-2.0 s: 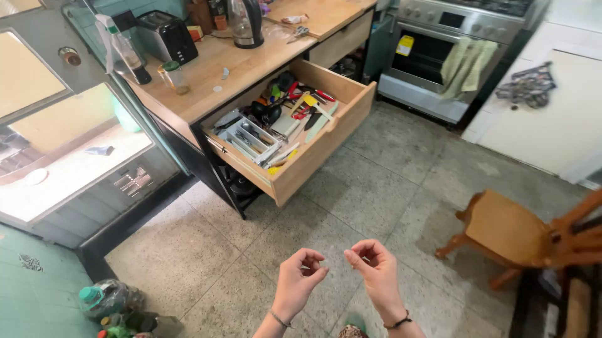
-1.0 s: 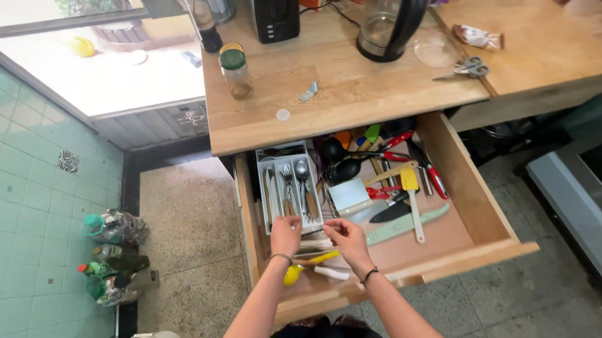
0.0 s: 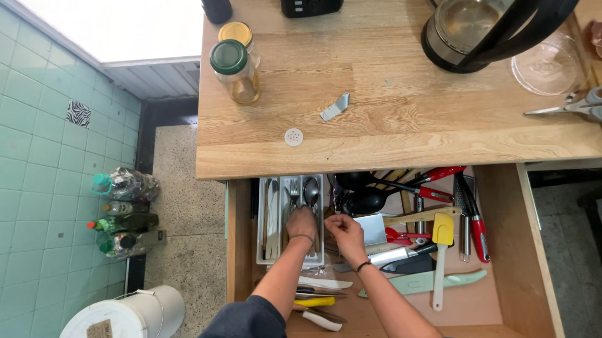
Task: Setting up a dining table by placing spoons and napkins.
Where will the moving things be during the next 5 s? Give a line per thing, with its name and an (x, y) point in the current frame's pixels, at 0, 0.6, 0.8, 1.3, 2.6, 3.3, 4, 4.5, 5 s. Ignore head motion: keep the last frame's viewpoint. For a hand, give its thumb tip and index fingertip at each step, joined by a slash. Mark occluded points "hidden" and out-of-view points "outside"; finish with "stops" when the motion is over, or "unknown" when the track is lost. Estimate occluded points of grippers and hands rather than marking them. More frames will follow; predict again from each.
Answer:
silver spoon: hidden (299, 209) (300, 213) (309, 229) (287, 210) (267, 235) (267, 230) (289, 221) (272, 236)
left hand: (307, 213)/(307, 215) (303, 215)/(295, 220) (302, 221)/(298, 222) (307, 232)/(315, 236) (292, 223)/(295, 221) (272, 247)/(277, 250) (276, 243)/(279, 245) (306, 235)/(295, 232) (291, 253)/(278, 248)
right hand: (327, 222)/(328, 222) (324, 224)/(325, 223) (320, 224)/(321, 221) (317, 229)/(310, 224) (314, 222)/(312, 218) (312, 264)/(316, 256) (306, 211)/(312, 210) (308, 229)/(307, 231) (307, 208)/(313, 208)

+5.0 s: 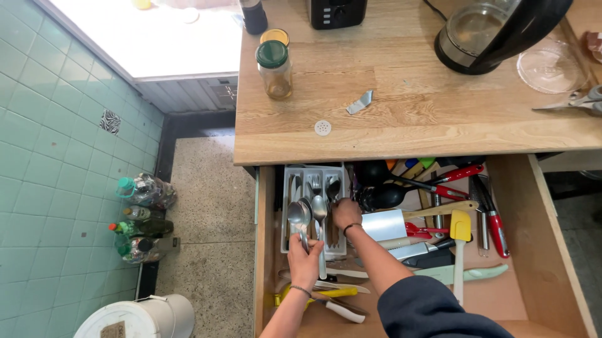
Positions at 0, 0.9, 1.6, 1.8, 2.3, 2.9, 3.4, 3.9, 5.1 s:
silver spoon: (302, 226) (323, 233) (331, 141) (321, 118) (273, 123) (186, 284) outside outside outside
left hand: (321, 242)/(308, 238) (331, 246)/(332, 248) (332, 149)/(335, 148) (325, 125)/(328, 124) (282, 127)/(284, 127) (193, 279)/(197, 277) outside outside outside
right hand: (332, 205)/(337, 206) (359, 239)/(350, 246) (344, 146)/(341, 156) (336, 121)/(333, 130) (288, 120)/(291, 127) (196, 277)/(208, 266) outside outside outside

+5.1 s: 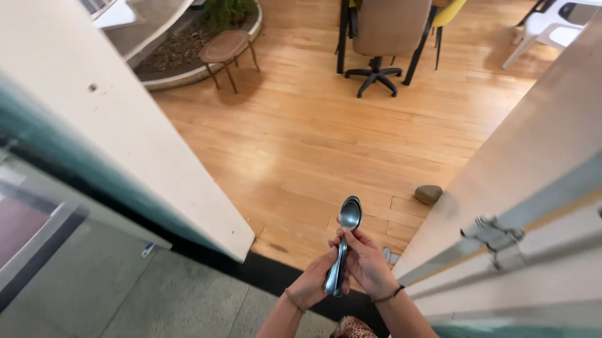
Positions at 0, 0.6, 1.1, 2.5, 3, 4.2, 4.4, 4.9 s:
silver spoon: (345, 237) (362, 101) (384, 44) outside outside outside outside outside
left hand: (332, 248)/(345, 266) (359, 109)/(363, 117) (382, 50)/(384, 57) outside outside outside outside outside
right hand: (350, 230)/(339, 221) (364, 98)/(358, 104) (384, 43)/(378, 49) outside outside outside outside outside

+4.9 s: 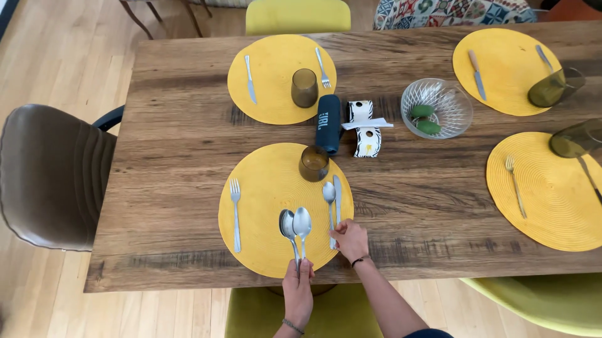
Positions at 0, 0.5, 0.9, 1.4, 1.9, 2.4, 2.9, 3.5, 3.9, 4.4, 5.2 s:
silver spoon: (303, 234) (305, 243) (365, 268) outside outside outside (563, 191) (587, 181) outside stops
silver spoon: (293, 238) (294, 247) (350, 267) (479, 324) (566, 309) (600, 218) (564, 205) (593, 199) outside outside outside
left hand: (304, 259)/(310, 270) (305, 269)/(310, 280) (354, 297)/(360, 305) outside (565, 334)/outside outside/(600, 256) (576, 222)/(583, 238) outside outside outside outside
right hand: (330, 231)/(335, 232) (329, 238)/(338, 243) (361, 290)/(354, 291) outside outside outside (568, 198)/(565, 195) (590, 189)/(591, 190) outside outside outside

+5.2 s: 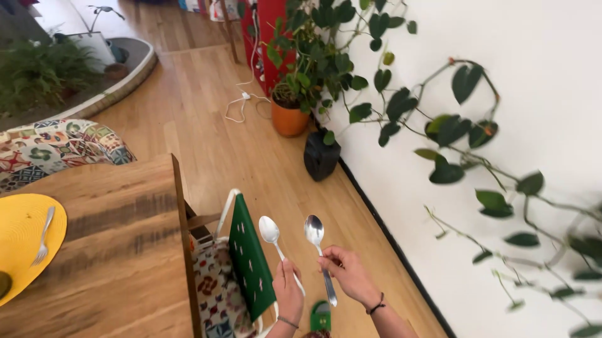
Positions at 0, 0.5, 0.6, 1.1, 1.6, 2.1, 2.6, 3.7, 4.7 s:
silver spoon: (320, 252) (270, 162) (261, 152) (215, 123) (131, 122) (55, 123) (10, 145) outside outside
silver spoon: (277, 247) (257, 185) (246, 182) (209, 160) (124, 149) (79, 158) (72, 171) (41, 203) (83, 241)
left hand: (285, 261)/(297, 273) (269, 192)/(280, 196) (259, 186)/(270, 190) (224, 157)/(234, 158) (137, 142)/(150, 141) (88, 148)/(98, 144) (74, 160)/(81, 155) (42, 191)/(45, 183) (72, 231)/(73, 226)
right hand: (320, 258)/(321, 263) (273, 168)/(274, 171) (263, 159)/(265, 163) (220, 130)/(223, 134) (139, 127)/(143, 132) (65, 127)/(71, 132) (19, 149)/(25, 156) outside outside

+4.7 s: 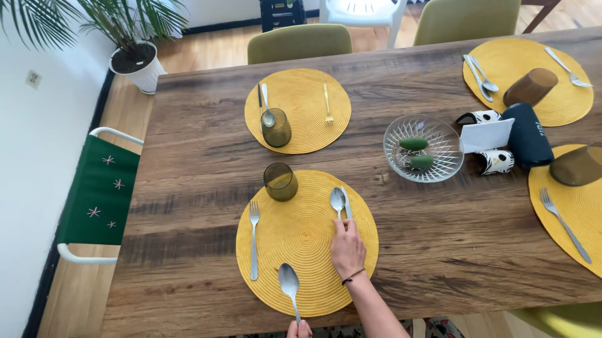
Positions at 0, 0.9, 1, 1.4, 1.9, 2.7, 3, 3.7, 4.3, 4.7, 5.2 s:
silver spoon: (339, 208) (329, 222) stops
silver spoon: (293, 299) outside outside outside outside outside outside outside outside outside outside
left hand: (305, 317)/(311, 328) outside outside outside outside outside outside outside outside outside outside
right hand: (337, 235)/(337, 220) outside outside outside outside outside outside outside outside outside outside

